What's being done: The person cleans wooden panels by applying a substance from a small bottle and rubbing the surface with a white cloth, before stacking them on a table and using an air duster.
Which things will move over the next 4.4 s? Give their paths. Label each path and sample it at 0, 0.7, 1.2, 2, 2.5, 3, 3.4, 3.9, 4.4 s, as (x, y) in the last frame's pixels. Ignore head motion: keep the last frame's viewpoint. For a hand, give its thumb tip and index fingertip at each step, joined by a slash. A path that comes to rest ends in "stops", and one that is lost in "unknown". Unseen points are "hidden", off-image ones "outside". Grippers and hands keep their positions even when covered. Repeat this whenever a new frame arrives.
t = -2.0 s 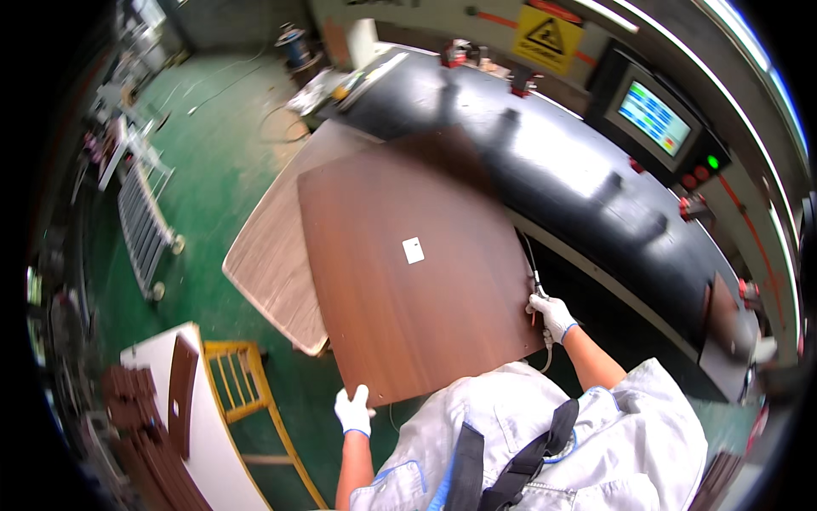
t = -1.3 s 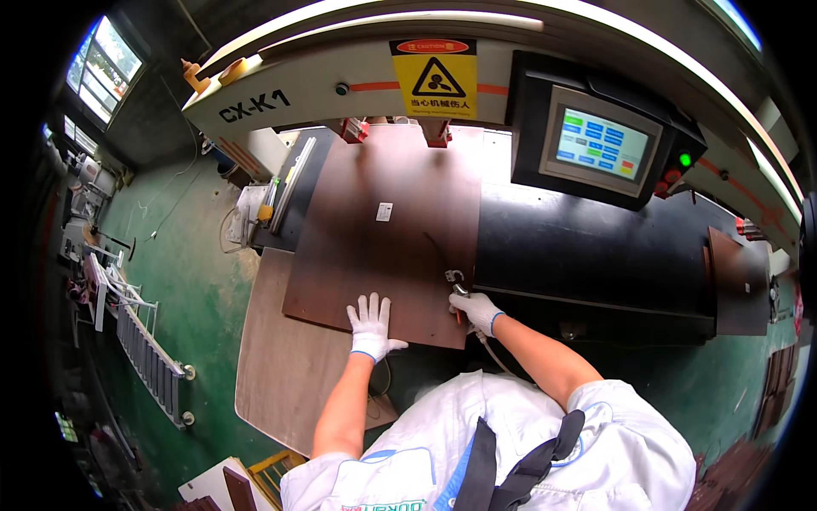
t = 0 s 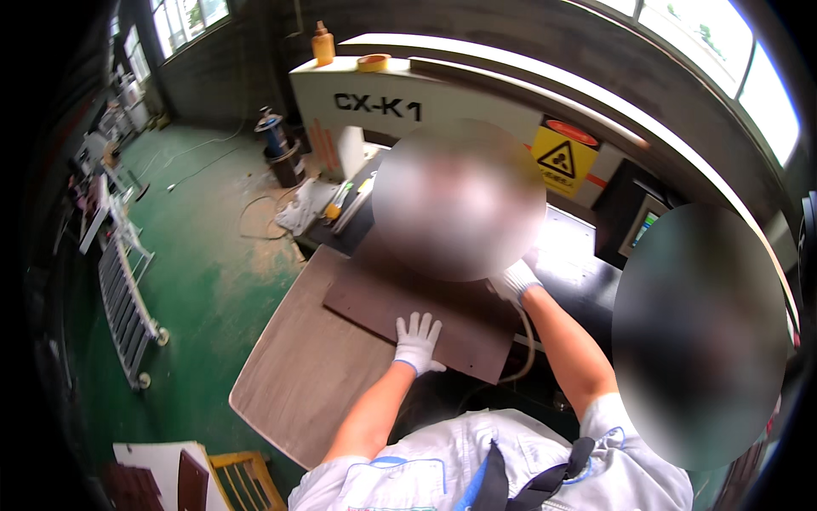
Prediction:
dark brown wooden panel with white label: (428, 300) (468, 277) stops
air duster gun with hose: hidden (502, 330) (470, 320) (450, 298) (425, 311) (432, 316) (435, 320) (434, 320) (438, 313)
left hand: (443, 369)/(436, 322) (459, 387)/(437, 362) (519, 510)/outside (567, 453)/(567, 449) (586, 436)/(586, 434) (585, 439)/(584, 438) (585, 437)/(584, 435) (586, 435)/(585, 436) (575, 438)/(573, 439)
right hand: (484, 264)/(488, 268) (508, 341)/(516, 345) (465, 315)/(477, 328) (441, 304)/(443, 314) (416, 315)/(430, 328) (423, 320)/(440, 337) (426, 321)/(444, 339) (424, 319)/(442, 336) (428, 313)/(445, 331)

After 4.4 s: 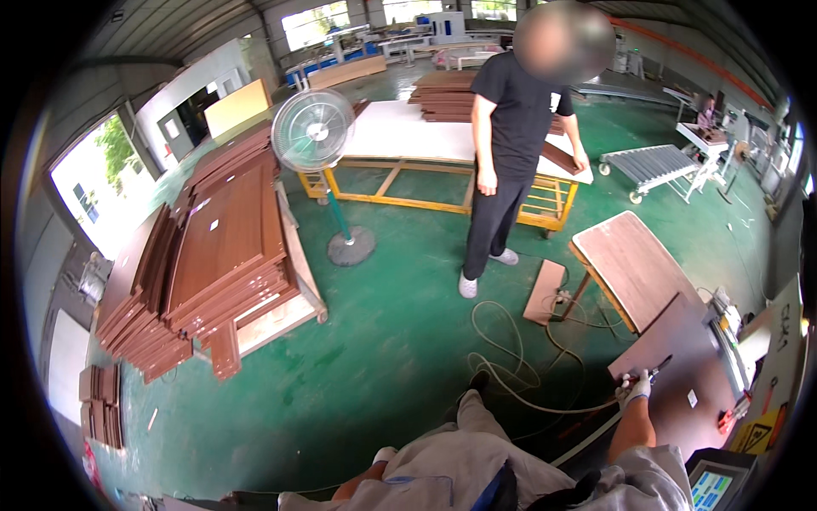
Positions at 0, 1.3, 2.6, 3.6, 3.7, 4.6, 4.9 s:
dark brown wooden panel with white label: (680, 383) (680, 383) (676, 375) (658, 363) (655, 360) (613, 330) (619, 334)
air duster gun with hose: (645, 376) (642, 382) (552, 459) (598, 467) (602, 462) (621, 478) (629, 466)
left hand: (401, 456)/(398, 456) (443, 383)/(444, 383) (594, 388)/(581, 390) (577, 334)/(573, 338) (570, 328)/(567, 333) (530, 258)/(528, 265) (542, 267)/(538, 276)
right hand: (646, 369)/(630, 376) (638, 380)/(627, 385) (540, 450)/(520, 449) (583, 462)/(569, 463) (587, 458)/(573, 460) (602, 481)/(614, 496) (554, 453)/(557, 470)

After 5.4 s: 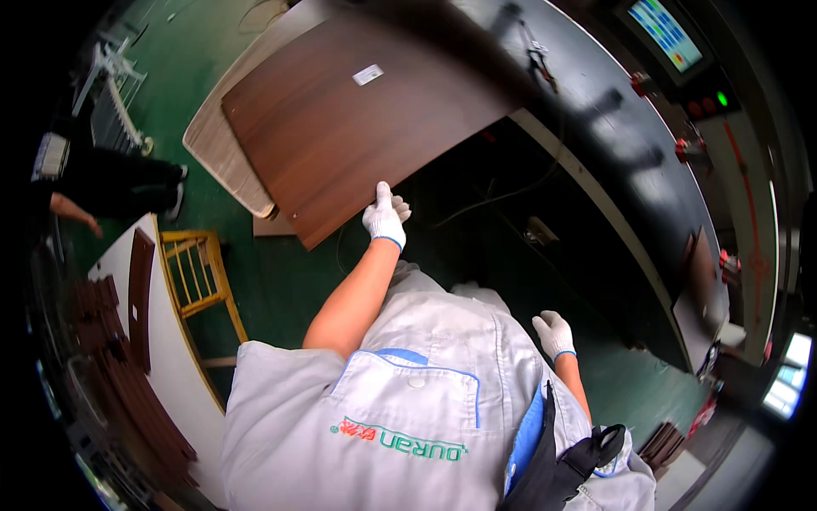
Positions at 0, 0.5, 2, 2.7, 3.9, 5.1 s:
dark brown wooden panel with white label: (364, 109) (438, 84) stops
left hand: (381, 182)/(390, 195) (420, 206)/(419, 219) (697, 294)/(703, 284) stops
right hand: (536, 319)/(543, 314) (578, 354)/(576, 353) (706, 347)/(705, 347) (707, 338)/(707, 338) (707, 341)/(707, 342) (698, 365)/(697, 367)

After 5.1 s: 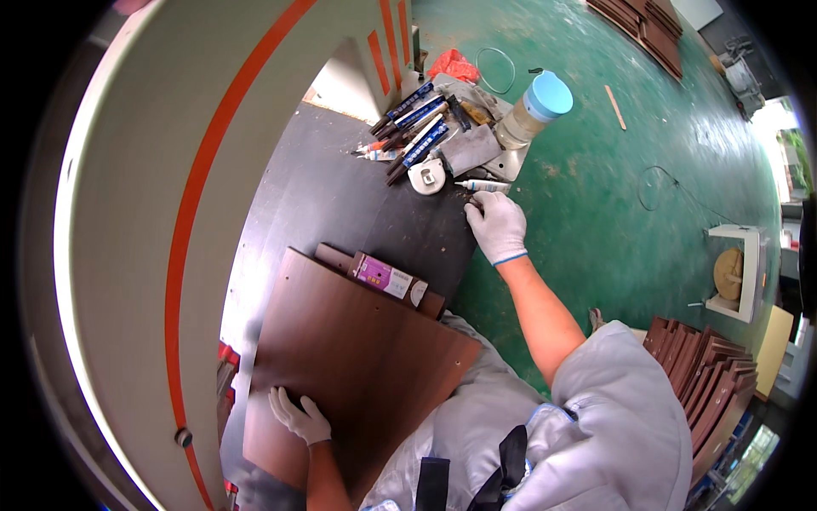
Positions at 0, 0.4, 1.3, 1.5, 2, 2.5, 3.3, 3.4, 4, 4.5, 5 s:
small metal ring: hidden (404, 405) outside outside outside (398, 495) (410, 422) (407, 419) (408, 399) (406, 401) (416, 387)
left hand: (301, 398)/(279, 390) (410, 412)/(388, 410) outside outside outside (398, 502)/(400, 486) (400, 428)/(418, 427) (397, 425)/(415, 424) (395, 405)/(416, 403) (397, 406)/(414, 405) (405, 393)/(422, 394)
right hand: (469, 208)/(475, 202) (417, 410)/(401, 392) outside outside outside (414, 501)/(415, 498) (506, 219)/(506, 210) (516, 177)/(529, 151) (511, 140)/(520, 120) (481, 102)/(491, 102) (477, 107)/(482, 98)

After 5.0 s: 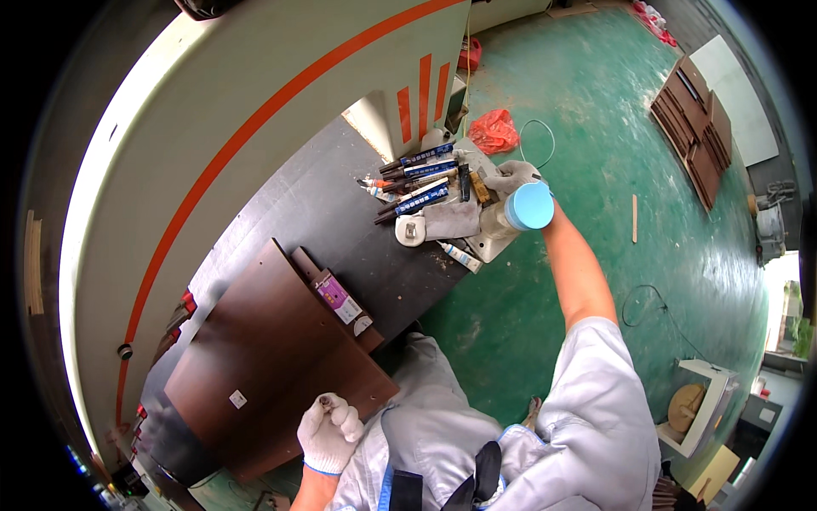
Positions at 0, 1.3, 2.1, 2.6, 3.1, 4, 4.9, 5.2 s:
flat metal blade: hidden (402, 407) (399, 339) (482, 247) (477, 232) (437, 295) (432, 305) (431, 306)
small metal ring: (325, 402) hidden hidden hidden hidden hidden (253, 373) (253, 373)
left hand: (314, 403)/(328, 410) (284, 440)/(295, 434) (423, 338)/(438, 336) (489, 262)/(481, 250) (514, 247)/(474, 205) (446, 309)/(458, 312) (435, 319)/(441, 314) (434, 322)/(442, 316)
right hand: (490, 181)/(500, 173) (417, 391)/(415, 391) (488, 313)/(482, 311) (496, 201)/(484, 192) (513, 207)/(511, 198) (524, 366)/(527, 365) (441, 306)/(443, 299) (443, 309)/(444, 302)

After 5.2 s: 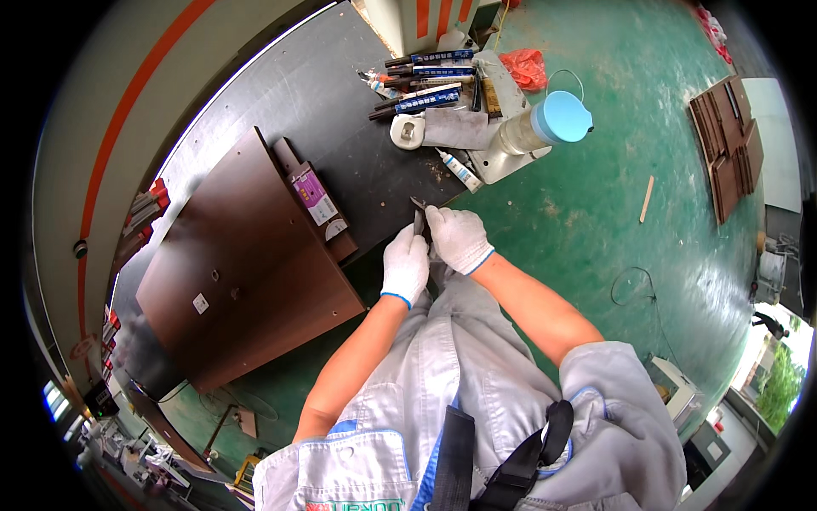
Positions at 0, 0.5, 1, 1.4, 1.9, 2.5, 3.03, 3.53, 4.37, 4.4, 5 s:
flat metal blade: (419, 222) (416, 223) (415, 222) (416, 222) (419, 222) (415, 222) (410, 222) (408, 223) (438, 222) (438, 222) (415, 219)
small dark drill bit: (419, 204) (419, 204) (420, 205) (421, 205) (411, 229) (418, 206) (401, 228) hidden hidden hidden hidden
left hand: (419, 240)/(429, 236) (414, 234)/(423, 236) (415, 234)/(425, 236) (416, 238)/(420, 240) (418, 239)/(423, 250) (412, 237)/(418, 246) (408, 241)/(414, 247) (398, 246)/(407, 250) (434, 254)/(428, 238) (433, 254)/(426, 238) (409, 237)/(409, 234)
right hand: (431, 228)/(433, 221) (433, 225)/(434, 219) (434, 227)/(436, 224) (435, 225)/(436, 221) (430, 246)/(431, 238) (429, 232)/(434, 227) (425, 239)/(426, 236) (437, 218)/(438, 215) (442, 216)/(437, 215) (444, 214)/(439, 214) (427, 244)/(428, 239)

